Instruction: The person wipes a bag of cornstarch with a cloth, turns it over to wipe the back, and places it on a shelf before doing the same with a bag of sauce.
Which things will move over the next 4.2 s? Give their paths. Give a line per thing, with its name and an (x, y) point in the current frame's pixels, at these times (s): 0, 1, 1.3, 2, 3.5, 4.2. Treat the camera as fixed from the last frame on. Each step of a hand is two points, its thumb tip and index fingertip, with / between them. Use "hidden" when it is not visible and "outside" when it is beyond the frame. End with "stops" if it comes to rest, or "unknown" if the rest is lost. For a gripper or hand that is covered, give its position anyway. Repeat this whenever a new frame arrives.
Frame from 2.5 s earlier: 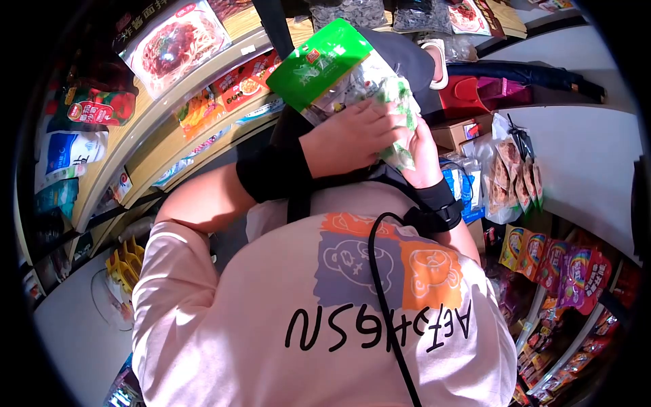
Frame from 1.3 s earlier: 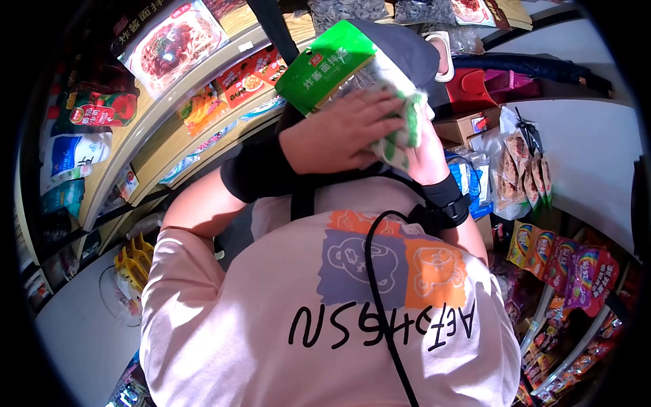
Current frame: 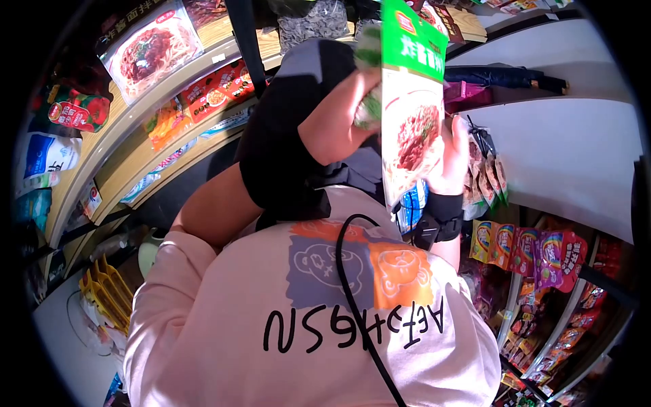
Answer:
green and white striped cloth: (368, 81) (385, 104) (312, 78) hidden (315, 85) (315, 85)
green-topped noodle sauce pouch: (412, 107) (495, 92) (464, 93) (522, 58) hidden hidden
left hand: (391, 108)/(396, 79) (367, 142)/(409, 118) (320, 118)/(329, 89) (496, 100)/(503, 62) unknown
right hand: (455, 117)/(420, 98) (506, 130)/(495, 103) (484, 135)/(480, 102) (511, 129)/(510, 84) unknown

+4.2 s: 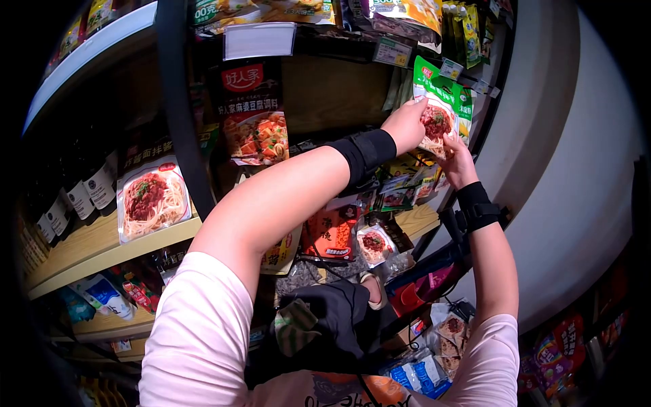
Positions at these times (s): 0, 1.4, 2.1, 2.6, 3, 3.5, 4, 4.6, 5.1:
green and white striped cloth: (296, 326) (296, 326) (296, 326) (302, 325) (298, 330) (299, 336) (286, 332) (325, 344) (307, 336)
green-topped noodle sauce pouch: (435, 109) (364, 86) hidden hidden hidden hidden hidden hidden hidden
left hand: (418, 120)/(425, 99) (372, 106)/(370, 104) (419, 249)/(436, 226) (317, 353)/(330, 341) (317, 352)/(330, 339) (324, 354)/(335, 347) (299, 346)/(314, 337) (320, 358)/(332, 349) (324, 339)/(331, 332)
right hand: (446, 134)/(445, 127) (373, 125)/(369, 110) (499, 306)/(501, 290) outside outside outside outside outside outside

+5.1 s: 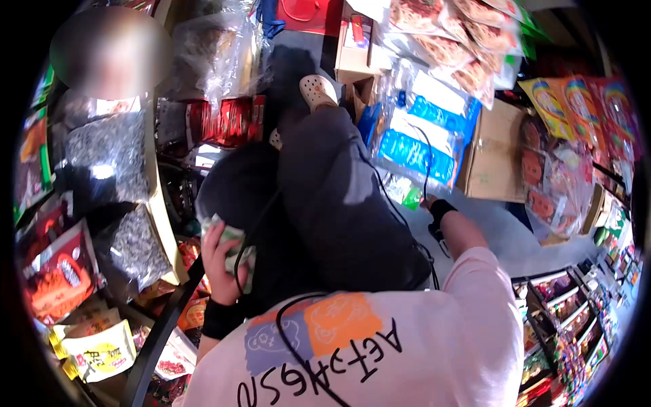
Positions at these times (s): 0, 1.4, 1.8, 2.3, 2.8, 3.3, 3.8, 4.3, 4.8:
green and white striped cloth: (234, 254) (222, 274) (221, 275) (219, 272) (243, 255) (274, 274) (285, 344) outside outside
green-topped noodle sauce pouch: (407, 192) hidden hidden hidden hidden (490, 242) (555, 371) outside outside
left hand: (241, 261)/(233, 243) (230, 253)/(218, 249) (226, 252)/(216, 249) (228, 249)/(215, 249) (254, 275)/(245, 255) (300, 312)/(293, 299) (295, 375)/(285, 370) outside outside
right hand: (420, 205)/(419, 204) (399, 183)/(401, 183) (400, 185)/(403, 185) (403, 188)/(406, 188) (442, 209)/(443, 206) (501, 219)/(495, 210) unknown

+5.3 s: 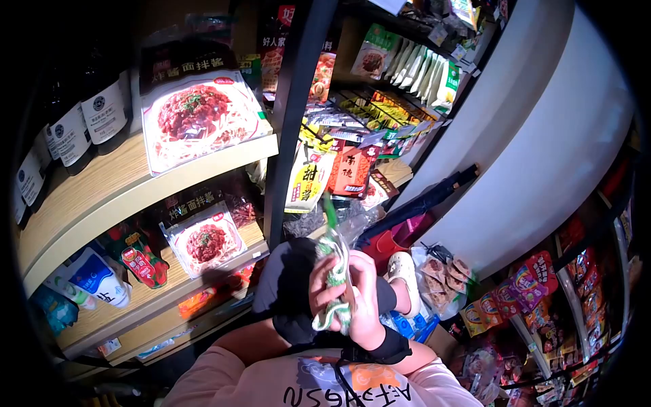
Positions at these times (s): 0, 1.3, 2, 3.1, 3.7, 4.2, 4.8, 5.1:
green and white striped cloth: (332, 283) (363, 234) (412, 264) (436, 78) hidden hidden hidden (420, 66)
green-topped noodle sauce pouch: (341, 259) (398, 239) (445, 261) (453, 85) (449, 81) (450, 80) (449, 77) (442, 78)
left hand: (341, 322)/(341, 285) (364, 243)/(376, 230) (419, 301)/(422, 256) (448, 86)/(447, 84) (445, 80)/(444, 84) (447, 79)/(445, 82) (446, 76)/(446, 80) (441, 74)/(443, 80)
right hand: (350, 289)/(346, 259) (436, 249)/(420, 238) (432, 225)/(412, 211) (461, 111)/(454, 104) (456, 104)/(449, 97) (457, 103)/(450, 97) (457, 101)/(451, 95) (452, 100)/(446, 94)

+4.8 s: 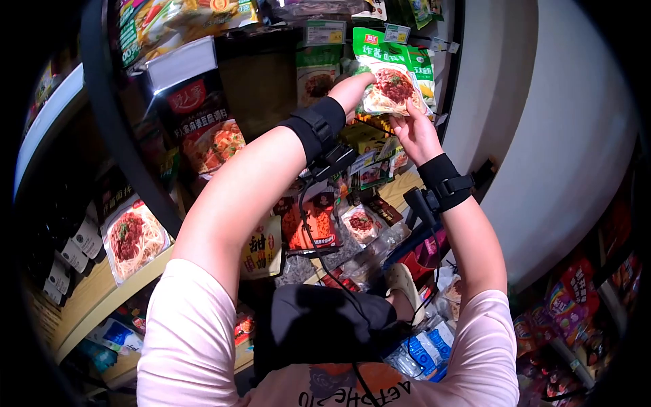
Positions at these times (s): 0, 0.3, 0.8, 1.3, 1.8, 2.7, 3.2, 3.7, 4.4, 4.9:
green and white striped cloth: hidden (341, 78) (325, 75) (328, 99) (334, 165) (292, 337) (287, 335) (348, 302) (354, 320) (353, 319)
green-topped noodle sauce pouch: (389, 73) (379, 79) (345, 75) (321, 80) hidden hidden hidden hidden hidden hidden
green-topped noodle sauce pouch: hidden hidden hidden hidden hidden (495, 293) (494, 289) (456, 312) (390, 332) (370, 317)
left hand: (378, 76)/(385, 79) (369, 78)/(380, 81) (342, 73)/(337, 70) (313, 71)/(312, 73) (303, 156)/(316, 143) (274, 331)/(283, 319) (271, 331)/(279, 318) (348, 328)/(349, 319) (355, 316)/(382, 317) (364, 336)/(364, 322)
right hand: (412, 101)/(404, 95) (405, 103)/(398, 97) (358, 102)/(360, 79) (344, 128)/(342, 105) (436, 229)/(438, 196) (493, 301)/(488, 301) (492, 287)/(488, 286) (475, 320)/(471, 306) (436, 349)/(427, 332) (391, 334)/(394, 315)

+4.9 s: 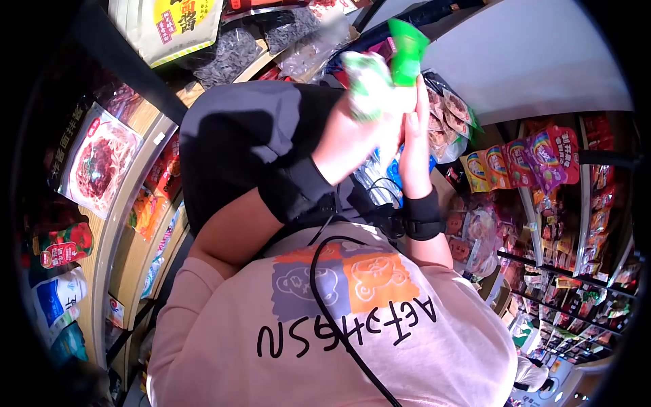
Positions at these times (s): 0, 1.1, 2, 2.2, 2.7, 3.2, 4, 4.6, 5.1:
green and white striped cloth: (366, 83) (431, 165) (367, 80) (348, 71) (277, 49) (401, 127) (344, 63) (350, 94) (386, 92)
green-topped noodle sauce pouch: (405, 76) (398, 106) (411, 117) (403, 117) (379, 96) (355, 100) (406, 92) (411, 92) (398, 96)
left hand: (389, 112)/(386, 89) (416, 197)/(440, 168) (376, 94)/(385, 92) (361, 89)/(366, 89) (303, 54)/(311, 44) (397, 157)/(402, 117) (375, 96)/(385, 87) (336, 66)/(318, 51) (373, 87)/(392, 90)
right hand: (430, 111)/(424, 86) (437, 127)/(408, 107) (453, 122)/(424, 102) (456, 118)/(422, 97) (400, 125)/(392, 109) (380, 137)/(380, 121) (429, 120)/(419, 102) (433, 119)/(422, 104) (441, 112)/(436, 96)

